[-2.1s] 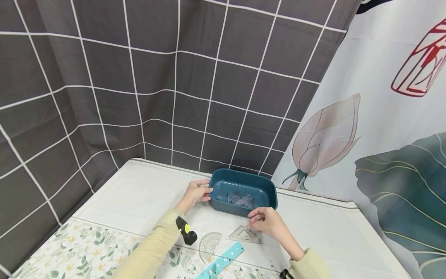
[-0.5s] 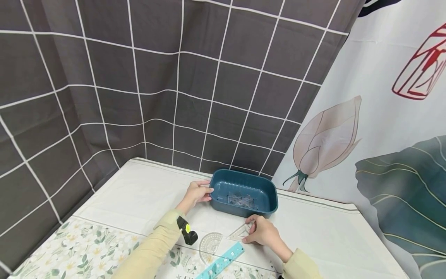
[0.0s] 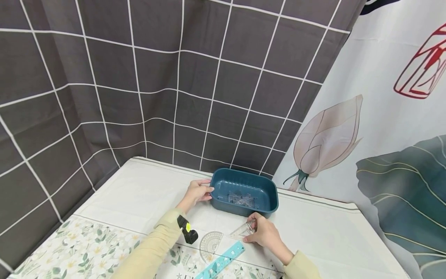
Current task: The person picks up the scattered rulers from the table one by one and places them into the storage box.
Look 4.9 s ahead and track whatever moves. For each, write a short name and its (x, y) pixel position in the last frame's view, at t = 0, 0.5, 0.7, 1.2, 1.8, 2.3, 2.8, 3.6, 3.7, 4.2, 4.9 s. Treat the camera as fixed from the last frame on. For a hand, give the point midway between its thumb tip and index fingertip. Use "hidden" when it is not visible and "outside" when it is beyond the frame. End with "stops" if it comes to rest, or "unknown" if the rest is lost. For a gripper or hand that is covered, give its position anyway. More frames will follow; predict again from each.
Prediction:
clear isosceles set square: (243, 232) (245, 231) (244, 232) (244, 231) (248, 212) (247, 201) (247, 195) (244, 198) stops
right hand: (249, 233) (253, 230) (253, 229) (254, 228) (258, 212) (257, 197) (255, 188) (252, 197) (252, 198) (253, 200) (250, 193)

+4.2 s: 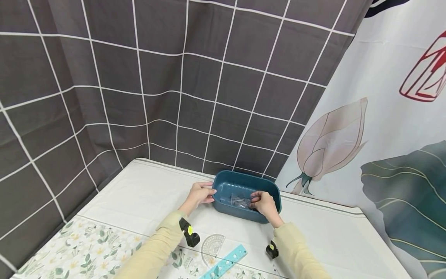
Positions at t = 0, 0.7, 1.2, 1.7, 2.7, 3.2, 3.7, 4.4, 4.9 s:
right hand: (255, 202) (253, 196) (249, 198) (241, 208) (219, 236) (217, 245) (216, 246) (216, 247) (219, 238)

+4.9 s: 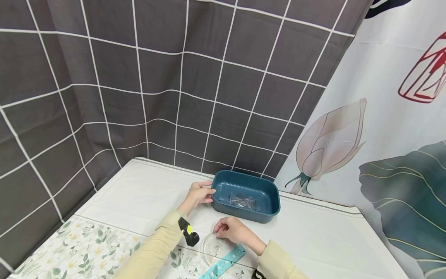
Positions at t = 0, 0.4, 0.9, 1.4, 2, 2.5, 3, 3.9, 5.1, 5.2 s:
clear semicircular protractor: (212, 247) (212, 247) (219, 233) (226, 222) (238, 203) (243, 198) (244, 201) stops
right hand: (218, 238) (221, 235) (229, 222) (237, 212) (251, 197) (257, 197) (258, 199) (254, 205) (249, 196) (249, 197)

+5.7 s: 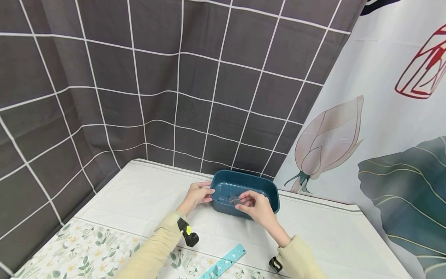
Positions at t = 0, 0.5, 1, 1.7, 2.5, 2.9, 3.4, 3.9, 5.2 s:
light blue patterned straight ruler: (222, 265) (222, 265) (222, 265) (222, 265) (222, 266) (221, 265) (222, 265) (221, 264) (239, 206)
right hand: (241, 205) (237, 218) (237, 234) (242, 252) (244, 254) (244, 250) (243, 245) (241, 243) (263, 201)

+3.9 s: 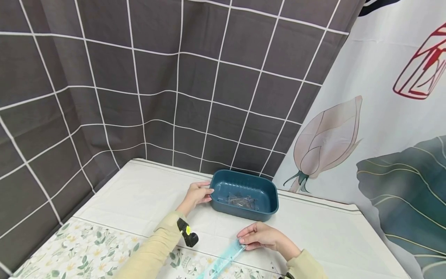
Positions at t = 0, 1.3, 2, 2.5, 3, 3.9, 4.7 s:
light blue patterned straight ruler: (220, 263) (238, 206) (242, 193) (240, 200) (239, 202) stops
right hand: (240, 242) (262, 201) (262, 194) (262, 198) (262, 201) (258, 205) (260, 205)

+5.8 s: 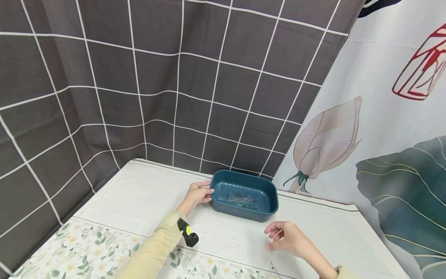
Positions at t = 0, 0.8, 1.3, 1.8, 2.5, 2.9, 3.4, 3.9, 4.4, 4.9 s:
clear long set square with round hole: (268, 273) (268, 273) (268, 273) (268, 271) (268, 268) (269, 259) (262, 226) (252, 199) (248, 198) (246, 199)
right hand: (270, 245) (275, 273) (275, 274) (276, 274) (276, 268) (276, 249) (271, 219) (266, 198) (261, 195) (259, 198)

